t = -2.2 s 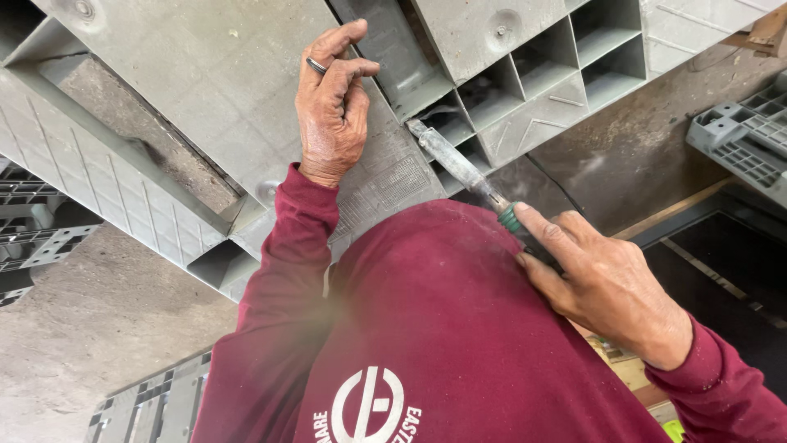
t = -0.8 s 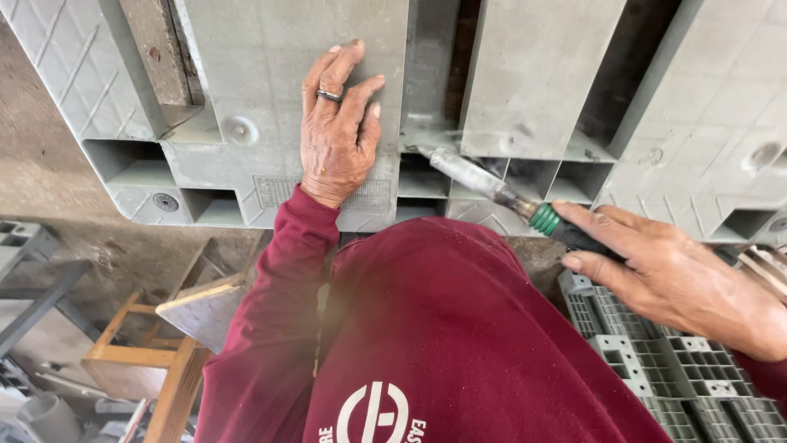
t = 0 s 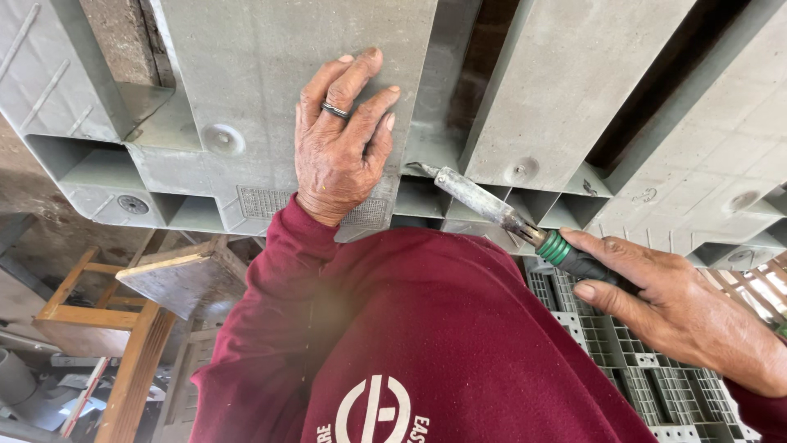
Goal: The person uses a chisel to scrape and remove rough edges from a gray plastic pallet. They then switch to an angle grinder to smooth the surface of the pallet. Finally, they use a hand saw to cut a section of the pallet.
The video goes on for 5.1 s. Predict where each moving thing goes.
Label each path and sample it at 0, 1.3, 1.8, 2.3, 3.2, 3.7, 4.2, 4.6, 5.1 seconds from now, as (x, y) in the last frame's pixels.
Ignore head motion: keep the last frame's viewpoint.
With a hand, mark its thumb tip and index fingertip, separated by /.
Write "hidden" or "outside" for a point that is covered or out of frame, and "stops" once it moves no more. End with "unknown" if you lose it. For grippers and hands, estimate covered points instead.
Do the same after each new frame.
green-handled soldering iron: (523, 229) (471, 281) (471, 284) (479, 281) (485, 277) (498, 265) (487, 273) stops
left hand: (389, 119)/(393, 95) (391, 123)/(402, 104) (400, 123)/(412, 105) (403, 122)/(417, 104) (408, 118)/(422, 98) (401, 117)/(416, 96) (405, 119)/(420, 99) (405, 105)/(423, 90) (418, 99)/(438, 85)
right hand: (583, 298)/(568, 245) (486, 355)/(498, 302) (481, 355)/(496, 303) (488, 353)/(500, 294) (491, 351)/(506, 293) (501, 346)/(519, 278) (497, 353)/(510, 292) (502, 331)/(483, 299) (506, 320)/(479, 295)

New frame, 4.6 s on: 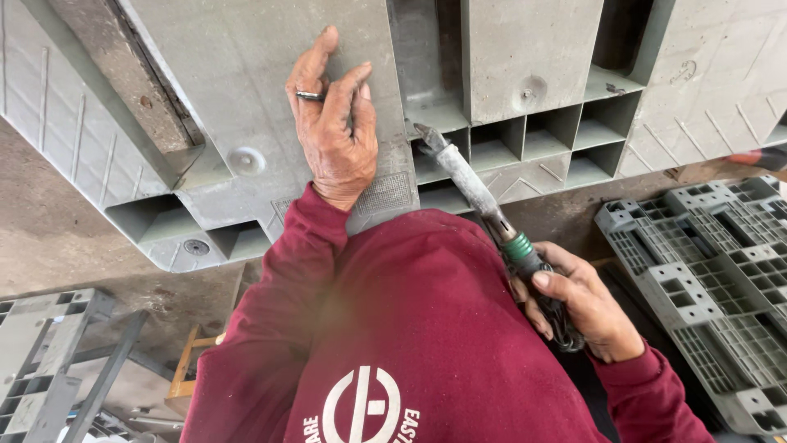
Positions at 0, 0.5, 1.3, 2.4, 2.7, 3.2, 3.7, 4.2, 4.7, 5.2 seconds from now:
green-handled soldering iron: (502, 229) (503, 228) (517, 223) (487, 188) (440, 205) (350, 240) (335, 202) (306, 193) (343, 196) (321, 186)
left hand: (363, 91)/(368, 71) (370, 82)/(378, 61) (372, 81)/(380, 60) (381, 180)/(384, 163) (268, 207)/(259, 193) (183, 227)/(161, 218) (194, 218)/(145, 217) (190, 219)/(146, 222) (180, 232)/(133, 233) (166, 241)/(129, 241)
right hand: (536, 277)/(515, 254) (541, 267)/(512, 252) (541, 267)/(517, 254) (484, 267)/(485, 214) (454, 279)/(457, 213) (398, 295)/(375, 226) (403, 248)/(358, 183) (394, 236)/(370, 203) (386, 230)/(372, 190) (348, 212)/(343, 168)

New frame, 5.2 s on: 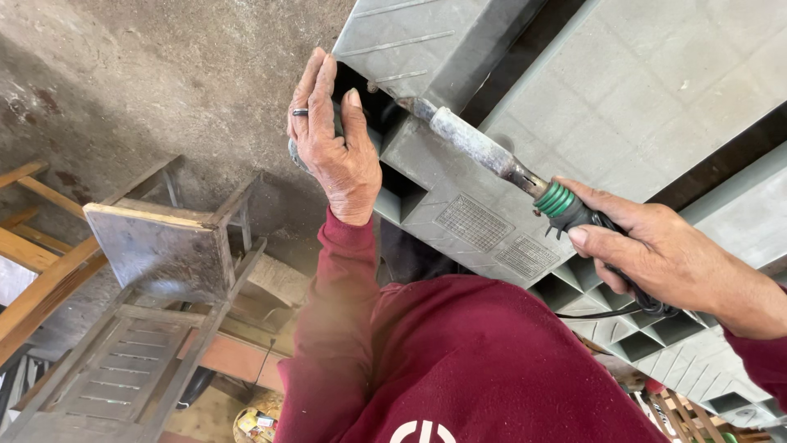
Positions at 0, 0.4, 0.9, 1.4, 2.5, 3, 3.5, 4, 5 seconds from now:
green-handled soldering iron: (535, 187) (542, 184) (557, 186) (588, 186) (550, 172) (554, 144) (557, 141) (584, 199) (623, 132)
left hand: (349, 94)/(329, 60) (357, 92)/(336, 60) (356, 94)/(343, 66) (388, 151)/(368, 123) (397, 153)/(388, 137) (402, 148)/(394, 133) (399, 143)/(392, 128) (416, 158)/(395, 134) outside
right hand: (566, 233)/(557, 189) (576, 227)/(565, 187) (591, 231)/(575, 186) (615, 256)/(615, 183) (594, 232)/(587, 173) (640, 215)/(601, 147) (652, 216)/(610, 139) (589, 278)/(598, 212) (591, 202)/(592, 168)

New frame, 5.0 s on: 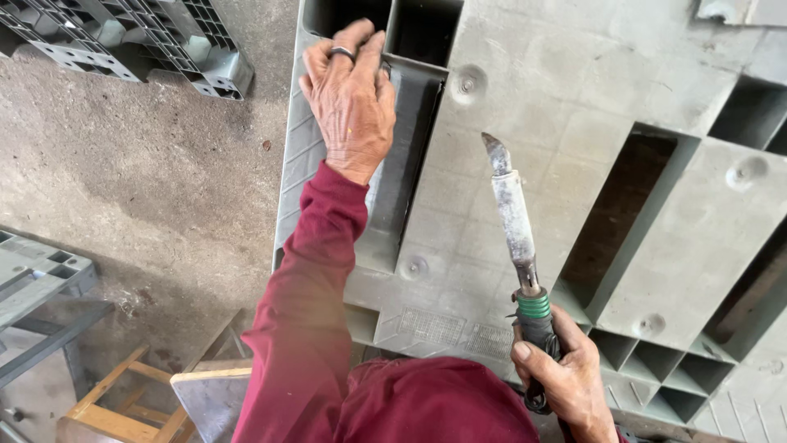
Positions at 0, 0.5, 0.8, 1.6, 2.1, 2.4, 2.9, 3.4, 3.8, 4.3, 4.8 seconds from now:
green-handled soldering iron: (526, 276) (510, 260) (532, 258) outside outside outside outside outside outside outside outside
large gray plastic pallet: (584, 160) (584, 160) (584, 160) (584, 160) (584, 160) (584, 160) (584, 160) (584, 160) (584, 160) (581, 211) (630, 169)
left hand: (383, 78)/(378, 38) (390, 84)/(397, 25) (381, 99)/(380, 52) outside outside outside outside outside outside outside outside
right hand: (517, 345)/(519, 305) (504, 321)/(503, 290) (529, 325)/(520, 301) outside/(776, 419) outside outside outside outside outside outside outside

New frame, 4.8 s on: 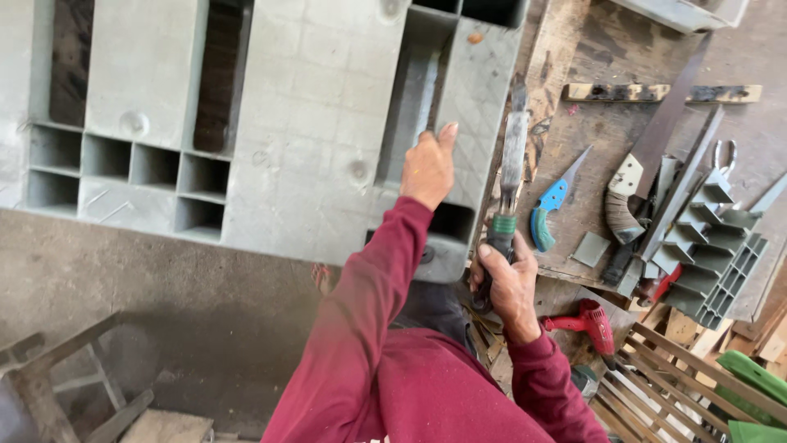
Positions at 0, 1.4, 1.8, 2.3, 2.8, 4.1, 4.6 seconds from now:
green-handled soldering iron: (508, 199) (376, 153) (358, 124) (401, 68) (327, 159) (305, 178) (308, 161)
large gray plastic pallet: (264, 98) (223, 153) (232, 158) (218, 144) (205, 113) (216, 92) (195, 95)
left hand: (450, 126)/(434, 146) (282, 283)/(265, 284) (291, 287)/(274, 282) (335, 204)/(316, 228) (245, 265)/(229, 267) (201, 222)/(175, 233) (193, 210)/(147, 201)
right hand: (482, 245)/(486, 222) (376, 197)/(384, 184) (371, 165)/(372, 135) (397, 112)/(412, 101) (337, 203)/(346, 177) (308, 218)/(318, 200) (305, 201)/(312, 187)

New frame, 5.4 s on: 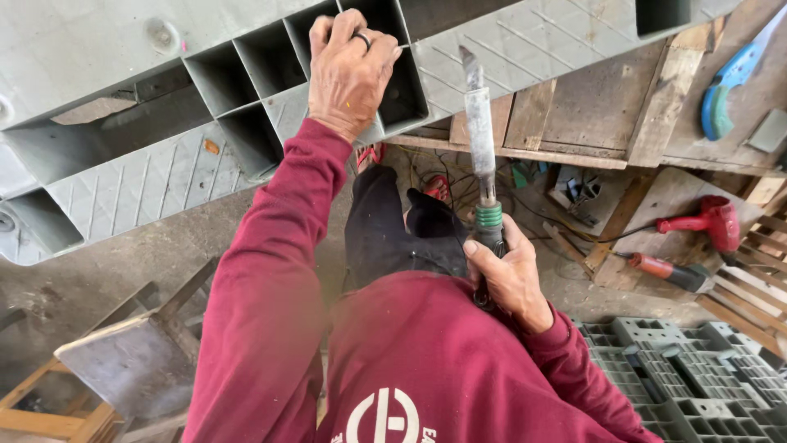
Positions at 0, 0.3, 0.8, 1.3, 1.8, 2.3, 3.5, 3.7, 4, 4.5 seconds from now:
green-handled soldering iron: (486, 187) (461, 199) (405, 188) (390, 162) (389, 158) stops
large gray plastic pallet: (209, 62) outside outside outside stops
left hand: (394, 50)/(390, 45) (398, 52)/(387, 53) (410, 49)/(411, 43) (400, 39)/(412, 25) stops
right hand: (467, 242)/(473, 217) (449, 253)/(452, 228) (405, 227)/(382, 213) (393, 196)/(361, 178) (396, 190)/(360, 169) (396, 192)/(361, 170) (393, 193)/(356, 169) (392, 195)/(356, 172) (395, 192)/(357, 171) (396, 184)/(357, 164)

